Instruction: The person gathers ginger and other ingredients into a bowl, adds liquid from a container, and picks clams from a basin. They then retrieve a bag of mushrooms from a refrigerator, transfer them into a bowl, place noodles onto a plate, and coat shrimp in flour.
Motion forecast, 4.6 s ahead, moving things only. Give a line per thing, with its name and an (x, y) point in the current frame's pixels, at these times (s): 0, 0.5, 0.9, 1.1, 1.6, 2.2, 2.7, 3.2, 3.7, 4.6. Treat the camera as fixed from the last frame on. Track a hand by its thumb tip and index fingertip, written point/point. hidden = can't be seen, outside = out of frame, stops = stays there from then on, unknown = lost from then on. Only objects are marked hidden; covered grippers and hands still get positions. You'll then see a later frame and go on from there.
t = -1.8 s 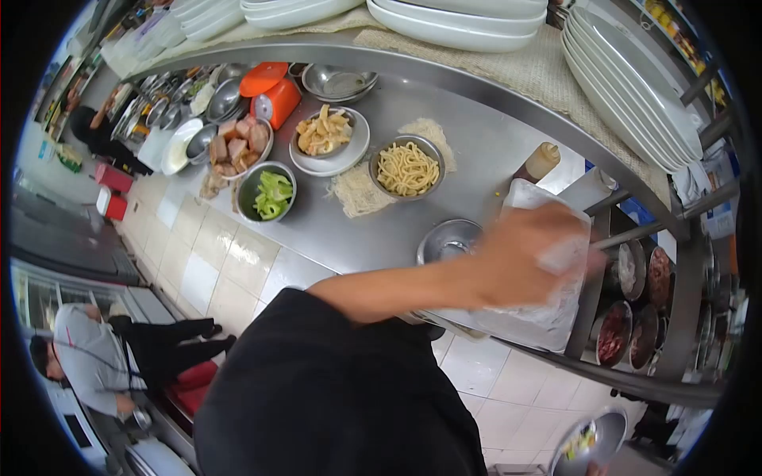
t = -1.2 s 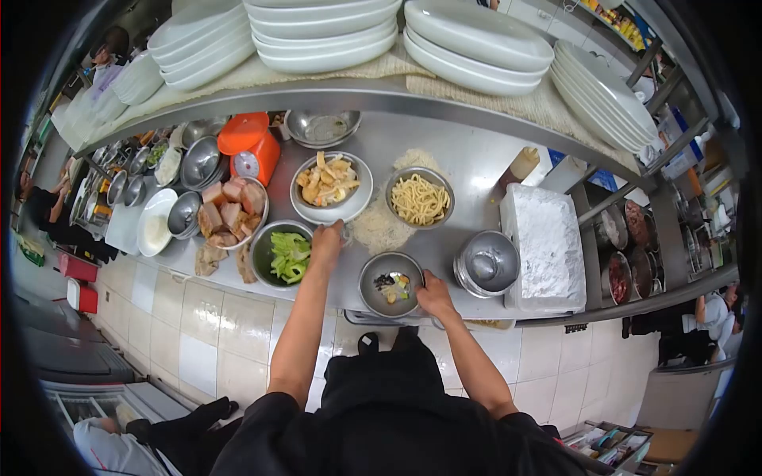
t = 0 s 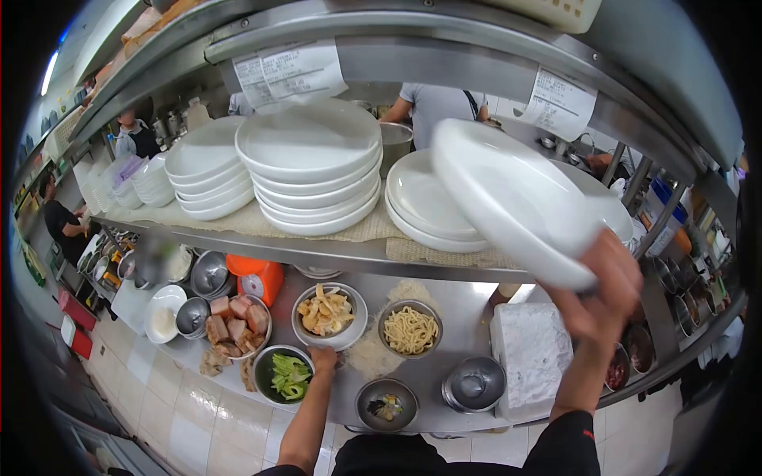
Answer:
steel bowl of fried pieces: (326, 311) (325, 311) (326, 311) (327, 309) (326, 311) (325, 314) (332, 311) (365, 295) (368, 288) (385, 282)
white underplate: (330, 319) (330, 318) (331, 318) (332, 316) (333, 318) (331, 321) (336, 317) (367, 303) (369, 297) (387, 290)
large white plate: (518, 202) (460, 322) hidden hidden hidden hidden hidden hidden hidden hidden
steel bowl of noodles: (410, 328) (410, 328) (410, 328) (410, 328) (410, 328) (410, 328) (438, 315) (454, 318) (461, 328) (442, 310)
cream woven cloth: (376, 353) (376, 353) (376, 353) (376, 353) (376, 353) (368, 357) (388, 340) (399, 342) (414, 329) (413, 332)
left hand: (328, 345)/(316, 341) (328, 345)/(318, 343) (326, 347)/(313, 341) (330, 343)/(318, 342) (329, 348)/(314, 344) (328, 351)/(314, 347) (331, 346)/(319, 341) (354, 325)/(346, 317) (359, 316)/(352, 310) (372, 303)/(369, 299)
right hand: (547, 273)/(577, 267) (470, 341)/(477, 328) (430, 288)/(434, 273) (429, 288)/(434, 274) (405, 303)/(403, 291) (393, 364)/(367, 333) (409, 357)/(385, 324) (418, 359)/(395, 325) (430, 325)/(421, 298) (465, 296)/(466, 295)

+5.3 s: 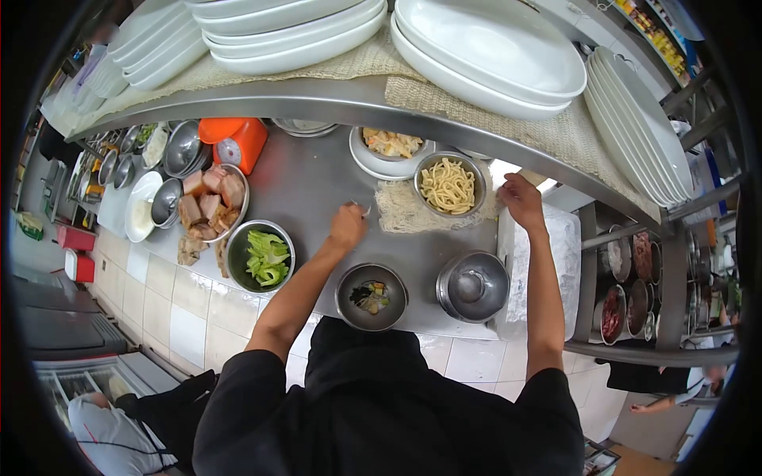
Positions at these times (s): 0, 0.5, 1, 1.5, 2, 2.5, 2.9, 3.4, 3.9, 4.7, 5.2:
steel bowl of ginger and aromatics: (371, 297) (371, 297) (373, 281) (396, 278) stops
steel bowl of green vegetables: (260, 256) (260, 256) (264, 256) (319, 248) (319, 248) (319, 248) (320, 249) (302, 230) (311, 238) stops
small white plate: hidden hidden hidden hidden hidden (126, 59) (91, 47) (224, 295) (294, 268) (263, 260) hidden
left hand: (361, 214)/(362, 210) (361, 208)/(362, 197) (257, 276)/(265, 268) (257, 247)/(256, 254) (99, 56)/(88, 55) (104, 51)/(103, 57) unknown
right hand: (500, 189)/(506, 176) (416, 314)/(441, 296) (381, 299)/(391, 295) (387, 301)/(401, 297) (341, 315)/(343, 310) (318, 303)/(322, 300) (317, 275)/(320, 278) (316, 262)/(308, 265) (324, 255)/(318, 261) (226, 312)/(231, 308) (138, 285)/(141, 277)

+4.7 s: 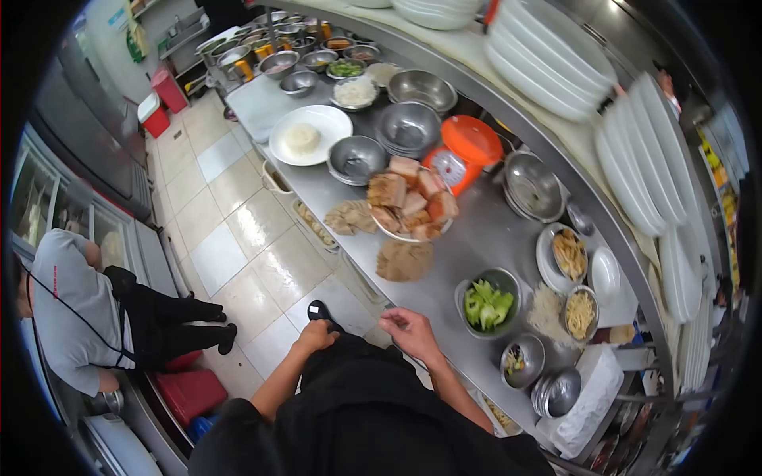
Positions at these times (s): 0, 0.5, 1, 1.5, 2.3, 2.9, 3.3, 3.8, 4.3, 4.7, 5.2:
steel mixing bowl: (410, 127) (410, 127) (410, 127) (404, 123) (200, 88) (179, 111) (170, 115) (174, 121) (186, 141) (192, 146) (198, 143)
steel bowl of raw meat: (279, 64) (279, 64) (279, 64) (279, 64) (279, 64) (277, 66) (262, 65) hidden hidden hidden hidden
left hand: (337, 331)/(329, 325) (255, 265)/(252, 264) (215, 202)/(218, 206) (192, 265)/(192, 268) (193, 86)/(195, 96) (169, 115)/(172, 120) (164, 116)/(167, 121) (169, 122)/(171, 125) (179, 140)/(182, 143) (184, 144)/(186, 148) (194, 143)/(196, 146)
right hand: (384, 317)/(385, 314) (266, 209)/(272, 203) (307, 120)/(314, 114) (384, 105)/(402, 117) (185, 95)/(192, 93) (269, 78)/(275, 84) (256, 75)/(260, 81) (200, 123)/(205, 123) (212, 123)/(217, 119) (216, 133)/(222, 131) (232, 133)/(236, 124)

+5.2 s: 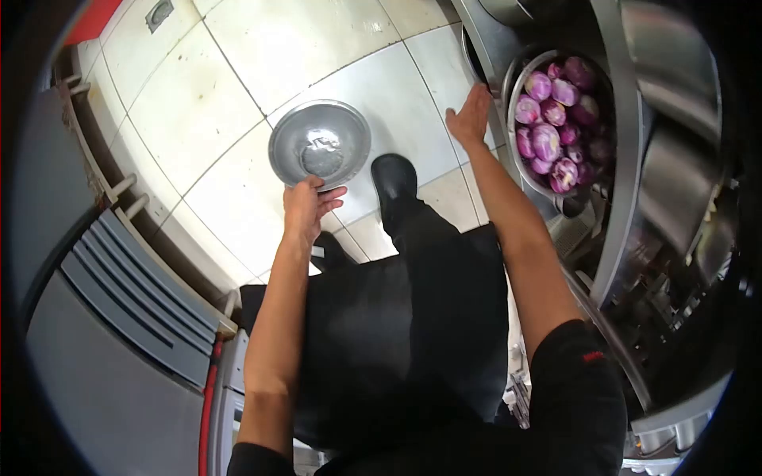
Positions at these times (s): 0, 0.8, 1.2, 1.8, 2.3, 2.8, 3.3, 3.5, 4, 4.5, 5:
steel mixing bowl: (319, 146) (347, 72) (329, 101) (328, 98) (324, 95) (316, 97) (326, 95) (326, 94) (347, 96) (359, 94) (348, 100)
large steel basin of water and clams: (475, 57) (469, 83) (453, 94) stops
left hand: (319, 177)/(324, 172) (340, 100)/(345, 99) (326, 130)/(327, 123) (321, 125)/(323, 120) (317, 123)/(317, 116) (312, 124)/(306, 109) (321, 122)/(314, 106) (322, 122)/(314, 106) (336, 123)/(330, 107) (343, 120)/(340, 101) (334, 125)/(330, 109)
right hand: (453, 106)/(478, 81) (424, 124)/(442, 113) (442, 127)/(469, 106) (457, 114)/(462, 105) (424, 93)/(432, 80) (423, 84)/(429, 80) unknown

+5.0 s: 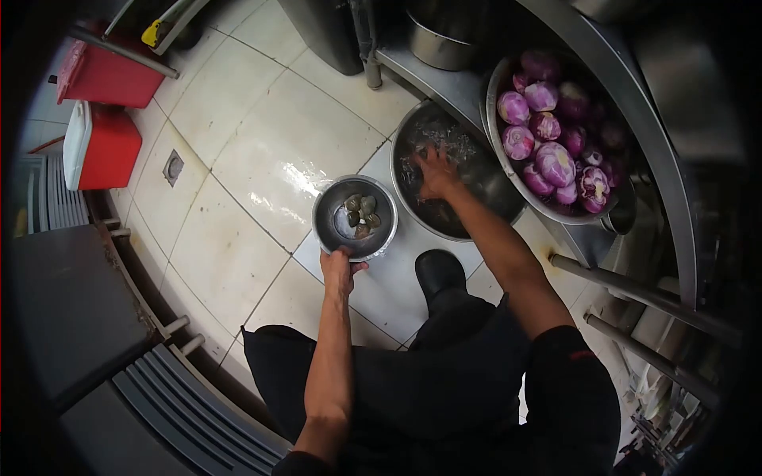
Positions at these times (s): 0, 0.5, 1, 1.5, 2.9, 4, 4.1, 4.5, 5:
steel mixing bowl: (355, 218) (361, 216) (359, 219) (365, 217) (364, 219) (359, 219) (359, 220) (358, 206) (331, 200)
bunch of clams: (362, 214) (364, 215) (361, 221) (368, 216) (366, 217) (362, 221) (361, 221) (354, 213) (324, 214)
left hand: (348, 247)/(342, 232) (353, 246)/(344, 230) (352, 249)/(345, 232) (356, 246)/(350, 230) (355, 248)/(351, 233) (355, 250)/(353, 237) (355, 249)/(355, 237) (342, 241)/(340, 225) (312, 249)/(310, 225)
right hand: (425, 191)/(412, 155) (436, 180)/(441, 167) (447, 198)/(474, 161) (443, 189)/(449, 175) (434, 167)/(439, 148) (445, 196)/(450, 175) (445, 193)/(453, 176) (449, 198)/(454, 183) (469, 213)/(473, 200)

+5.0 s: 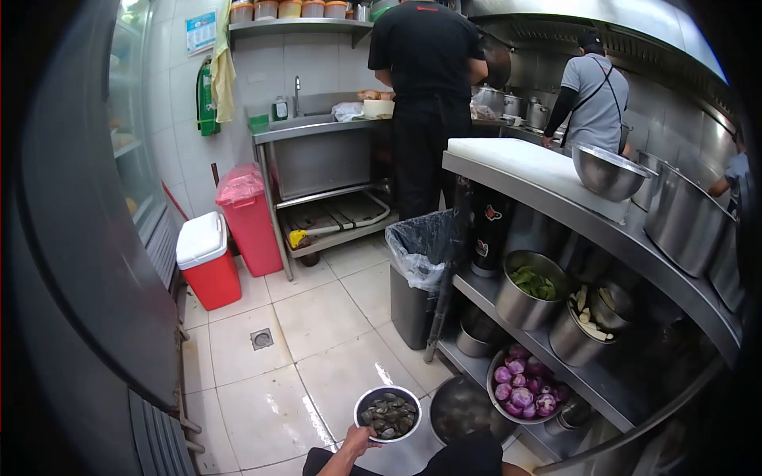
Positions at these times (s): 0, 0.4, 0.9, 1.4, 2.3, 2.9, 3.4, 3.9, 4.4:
steel mixing bowl: (387, 414) (385, 421) (391, 424) (397, 425) (448, 395) (347, 389) (524, 186) (547, 171) hidden
left hand: (374, 430)/(375, 420) (370, 436)/(371, 427) (378, 437)/(377, 428) (382, 437)/(384, 426) (432, 408)/(434, 380) (348, 393)/(341, 387) (505, 139)/(499, 155) (191, 191)/(188, 198) (104, 74)/(98, 78)
right hand: (470, 441)/(474, 434) (471, 443)/(475, 437) (476, 445)/(478, 439) (473, 447)/(475, 442) (392, 394)/(394, 391) (407, 406)/(408, 397) (355, 413)/(366, 414) (446, 293)/(458, 300) (318, 223)/(326, 228)

